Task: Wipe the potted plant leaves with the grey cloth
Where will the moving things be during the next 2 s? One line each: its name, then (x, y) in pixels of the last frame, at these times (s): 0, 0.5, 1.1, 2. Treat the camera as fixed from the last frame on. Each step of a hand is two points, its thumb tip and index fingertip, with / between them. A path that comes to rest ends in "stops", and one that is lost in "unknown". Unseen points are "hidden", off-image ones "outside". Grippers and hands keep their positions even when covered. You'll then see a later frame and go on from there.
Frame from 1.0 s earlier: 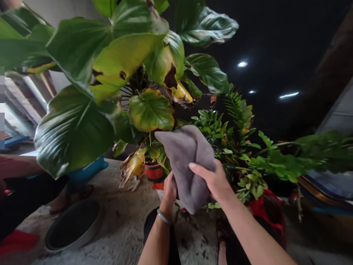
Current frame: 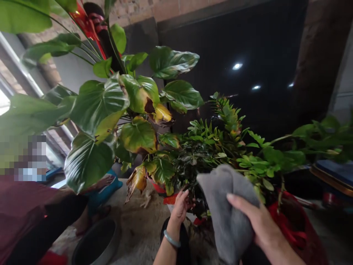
grey cloth: (229, 208) (221, 215) (227, 189) hidden
right hand: (225, 192)/(227, 189) (220, 200)/(219, 196) (224, 181)/(224, 179) unknown

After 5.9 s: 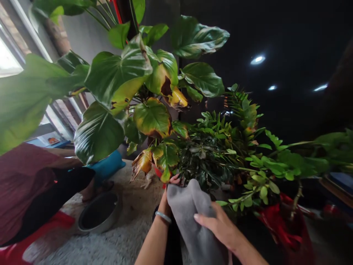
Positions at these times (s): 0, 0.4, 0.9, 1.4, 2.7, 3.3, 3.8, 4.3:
grey cloth: (193, 218) (214, 211) (217, 181) (230, 170) (194, 212) (194, 217) (192, 210) (207, 223)
left hand: (180, 180)/(177, 177) (185, 180)/(181, 178) (188, 179)/(183, 180) (188, 180)/(183, 180) (182, 177)/(180, 177) (182, 181)/(180, 177) (183, 181)/(179, 178) (188, 210)/(184, 199)
right hand: (197, 215)/(198, 208) (215, 191)/(215, 192) (215, 177)/(216, 179) (225, 171)/(228, 172) (189, 199)/(192, 195) (190, 207)/(192, 201) (190, 202)/(189, 199) (205, 217)/(204, 210)

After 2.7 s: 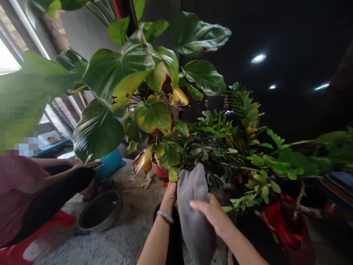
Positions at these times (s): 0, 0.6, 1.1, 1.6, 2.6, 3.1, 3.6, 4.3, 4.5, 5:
grey cloth: (195, 211) (195, 216) (193, 208) (209, 222) (203, 223) (201, 191) (221, 192) (213, 155) (218, 210) (212, 209)
left hand: (183, 176)/(181, 175) (183, 179)/(180, 175) (184, 180)/(180, 177) (190, 209)/(186, 197) (206, 236)/(202, 220) (208, 196)/(201, 177) (223, 199)/(217, 181) (219, 162)/(214, 157) (222, 203)/(220, 196) (215, 205)/(216, 193)
right hand: (191, 198)/(193, 194) (192, 205)/(193, 200) (192, 200)/(191, 197) (207, 215)/(205, 208) (228, 189)/(226, 185) (223, 168)/(225, 162) (224, 182)/(222, 181) (229, 182)/(226, 175) stops

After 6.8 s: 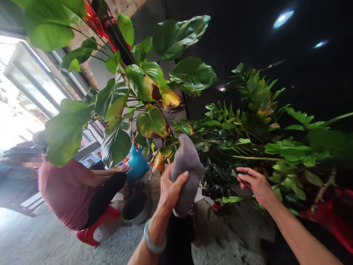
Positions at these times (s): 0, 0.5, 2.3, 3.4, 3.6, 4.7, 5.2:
grey cloth: (186, 173) (199, 191) (226, 169) (207, 131) (220, 169) (193, 183) (188, 162)
left hand: (189, 174)/(184, 166) (200, 189)/(195, 177) (215, 177)/(213, 160) (211, 142)/(207, 133) (222, 174)/(223, 162) (197, 181)/(194, 174) (192, 166)/(187, 161)

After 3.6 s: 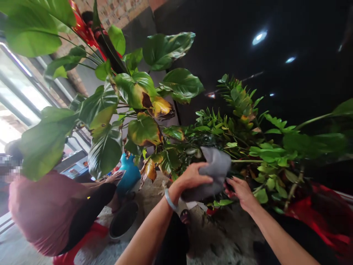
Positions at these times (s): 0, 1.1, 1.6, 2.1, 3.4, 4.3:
grey cloth: (210, 174) (185, 190) (180, 168) hidden (213, 221) (218, 217)
left hand: (211, 178)/(212, 166) (189, 187)/(186, 180) (183, 172)/(179, 167) unknown
right hand: (223, 180)/(226, 183) (221, 178)/(226, 182) (221, 177)/(225, 182) (221, 177)/(225, 181) (225, 178)/(226, 182) (217, 222)/(219, 213)

